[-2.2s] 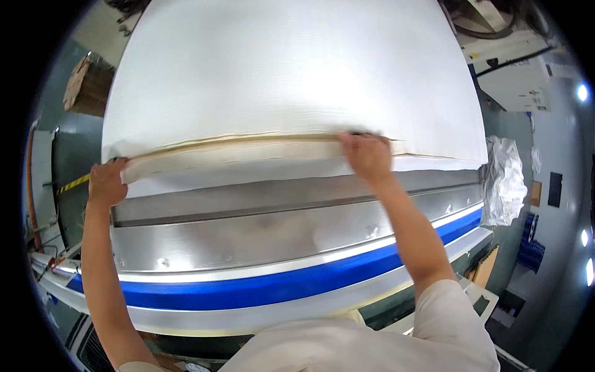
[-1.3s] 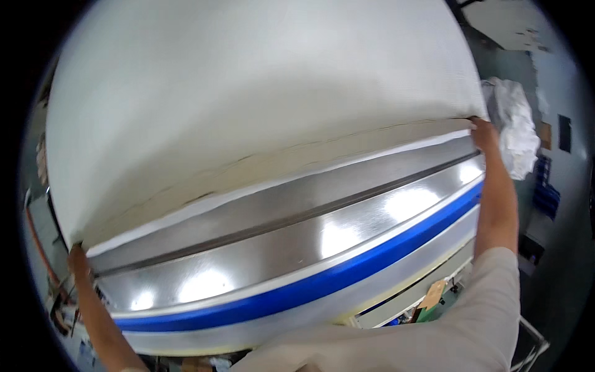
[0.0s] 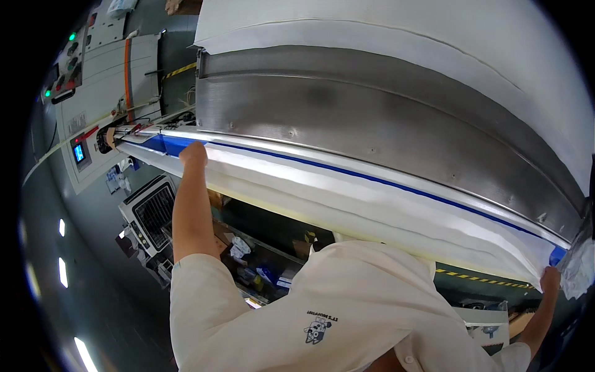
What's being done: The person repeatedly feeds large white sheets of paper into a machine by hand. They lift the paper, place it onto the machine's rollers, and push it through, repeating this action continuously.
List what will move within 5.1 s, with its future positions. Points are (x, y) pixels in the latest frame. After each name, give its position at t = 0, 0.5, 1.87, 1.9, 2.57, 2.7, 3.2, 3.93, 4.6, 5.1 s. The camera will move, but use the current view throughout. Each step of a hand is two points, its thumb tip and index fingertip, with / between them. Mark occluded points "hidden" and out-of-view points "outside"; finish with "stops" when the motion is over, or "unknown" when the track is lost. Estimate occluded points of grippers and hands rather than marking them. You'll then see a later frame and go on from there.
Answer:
white pleated paper strip: (372, 206) (396, 208) (191, 156) (191, 156) (191, 156) (191, 156) hidden hidden hidden hidden
white pleated paper strip: hidden hidden (277, 37) (277, 37) (284, 38) (287, 40) (315, 42) (453, 97) (440, 101) (395, 212)
left hand: (201, 150)/(198, 149) (217, 126)/(216, 118) (252, 71)/(241, 61) (251, 71)/(240, 61) (223, 48)/(213, 38) (222, 52)/(213, 44) (213, 68)/(212, 51) (201, 58)/(202, 55) (167, 71)/(173, 64) (194, 163)/(199, 160)
right hand: (544, 274)/(546, 274) (526, 255)/(530, 244) (225, 23)/(233, 18) (225, 23)/(232, 18) (226, 20)/(232, 18) (225, 20)/(231, 18) (308, 30)/(324, 33) (584, 186)/(585, 187) unknown

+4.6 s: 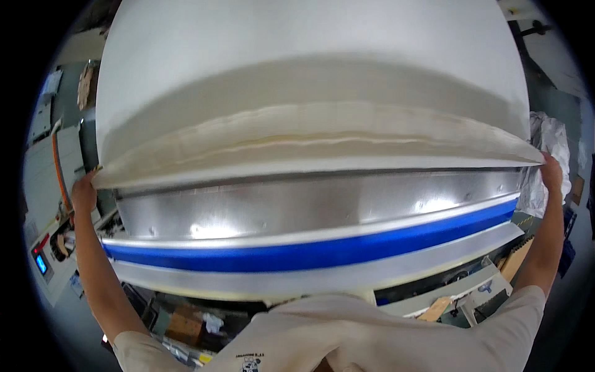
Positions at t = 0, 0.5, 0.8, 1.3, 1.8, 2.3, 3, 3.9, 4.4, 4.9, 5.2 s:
white pleated paper strip: (321, 144) (323, 251) (320, 254) (318, 255) (301, 248) (301, 248) (301, 248) (301, 248) hidden hidden hidden
thin white paper strip: hidden hidden hidden hidden hidden hidden (159, 139) (207, 143) (316, 122) (359, 130) (353, 129)
left hand: (89, 184)/(93, 174) (139, 262)/(142, 258) (151, 262)/(150, 259) (140, 242)/(135, 232) (148, 224)/(144, 218) (152, 175)/(142, 168) (149, 173)/(135, 166) (117, 176)/(114, 163) (117, 166)/(117, 159) (108, 176)/(106, 173) (115, 171)/(112, 168)
right hand: (542, 165)/(541, 152) (515, 227)/(513, 223) (507, 231)/(509, 232) (488, 237)/(489, 228) (468, 226)/(469, 219) (328, 165)/(334, 161) (119, 130)/(123, 123) (208, 133)/(226, 127) (480, 123)/(481, 133) (509, 133)/(509, 137) (518, 145)/(514, 140)

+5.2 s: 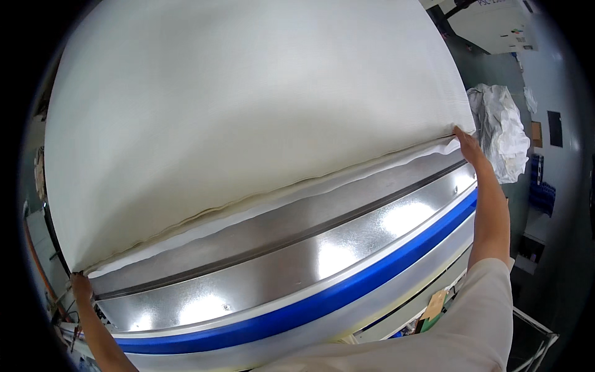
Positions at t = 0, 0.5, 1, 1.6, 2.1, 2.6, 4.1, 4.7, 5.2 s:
thin white paper strip: (274, 198) (250, 214) (278, 307) (380, 266) hidden hidden hidden hidden hidden
white pleated paper strip: hidden hidden hidden hidden hidden (120, 267) (91, 288) (112, 275) (222, 222)
left hand: (83, 276)/(80, 273) (80, 293)/(76, 286) (155, 342)/(148, 338) (243, 342)/(236, 329) (202, 305)/(196, 295) (123, 284)/(111, 278) (89, 273)/(76, 268) (95, 289)/(85, 279) (83, 275)/(83, 266)
right hand: (457, 133)/(453, 129) (456, 140)/(451, 137) (412, 239)/(411, 231) (456, 249)/(444, 251) (363, 229)/(361, 225) (94, 266)/(96, 259) (75, 244)/(77, 239) (112, 261)/(118, 252) (391, 126)/(399, 142)

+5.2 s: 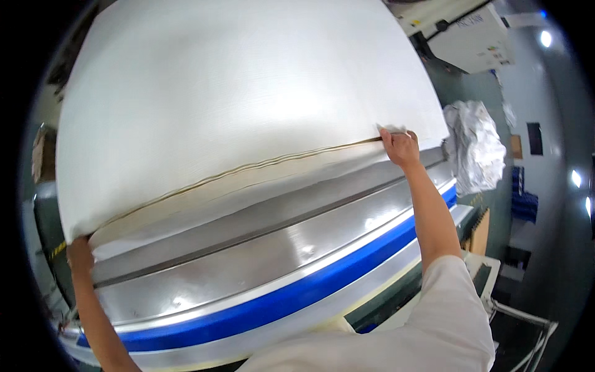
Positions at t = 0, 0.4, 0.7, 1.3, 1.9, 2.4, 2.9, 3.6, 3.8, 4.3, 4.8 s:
white pleated paper strip: (260, 184) (304, 173) (288, 174) (290, 287) (262, 320) (92, 347) stops
white pleated paper strip: hidden hidden hidden hidden hidden hidden hidden (126, 217) (126, 217) (125, 220) (183, 207)
left hand: (84, 247)/(85, 239) (80, 244)/(80, 242) (79, 250)/(79, 243) (114, 335)/(116, 328) (122, 338)/(120, 338) (117, 308)/(111, 301) (120, 254)/(109, 248) (124, 255)/(113, 248) (122, 256)/(109, 248) (94, 236)/(85, 228) (92, 258)/(86, 235)
right hand: (385, 131)/(391, 146) (441, 143)/(435, 140) (444, 146)/(440, 139) (466, 194)/(460, 189) (455, 219)/(454, 216) (434, 229)/(430, 225) (324, 217)/(327, 213) (86, 210)/(90, 203) (86, 208)/(90, 203) (86, 208)/(89, 201) (220, 179)/(236, 180)

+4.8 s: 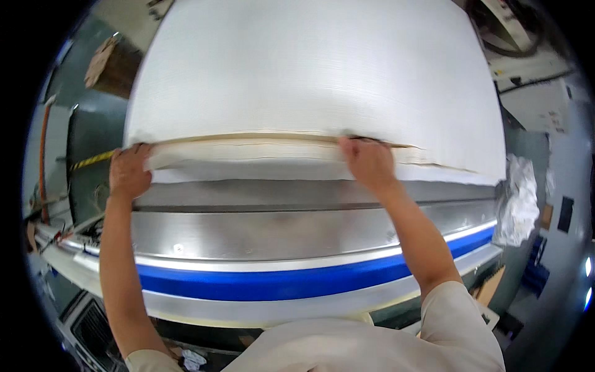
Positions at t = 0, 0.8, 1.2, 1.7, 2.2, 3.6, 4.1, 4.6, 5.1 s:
white pleated paper strip: (297, 158) (404, 168) (431, 170) (383, 275) (348, 290) (83, 262) stops
left hand: (144, 173)/(149, 146) (112, 155)/(111, 154) (112, 165)/(117, 155) (132, 280)/(134, 273) (143, 273)/(140, 272) (185, 183)/(172, 173) (203, 178)/(191, 165) (203, 178)/(188, 163) (156, 148)/(148, 129)
right hand: (343, 147)/(353, 154) (489, 183)/(487, 179) (508, 192)/(505, 185) (497, 243)/(494, 238) (487, 256)/(488, 256) (453, 209)/(454, 209) (208, 132)/(214, 129) (170, 115)/(175, 112) (170, 112)/(177, 108)

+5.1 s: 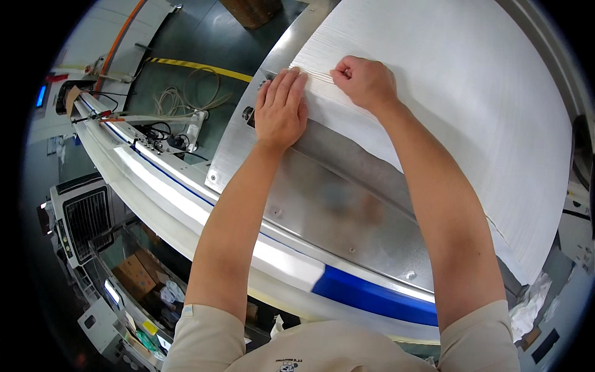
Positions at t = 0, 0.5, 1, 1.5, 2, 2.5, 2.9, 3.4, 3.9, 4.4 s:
white pleated paper strip: (379, 138) (379, 144) (425, 190) (449, 219) (443, 222) (434, 244) (370, 306) (346, 292) (389, 303) (377, 303)
left hand: (300, 98)/(304, 74) (301, 102)/(301, 88) (273, 111)/(288, 95) (242, 83)/(246, 77) (234, 85)/(242, 79) (194, 139)/(206, 132) (188, 229)/(191, 226) (182, 188)/(177, 179) (312, 208)/(313, 195) (304, 180)/(298, 164)
right hand: (336, 73)/(342, 73) (333, 74)/(338, 75) (478, 207)/(475, 218) (523, 264)/(519, 270) (522, 284)/(522, 280) (522, 314)/(523, 307) (487, 334)/(486, 333) (480, 337)/(480, 337) (479, 335)/(481, 333) (489, 314)/(489, 314)

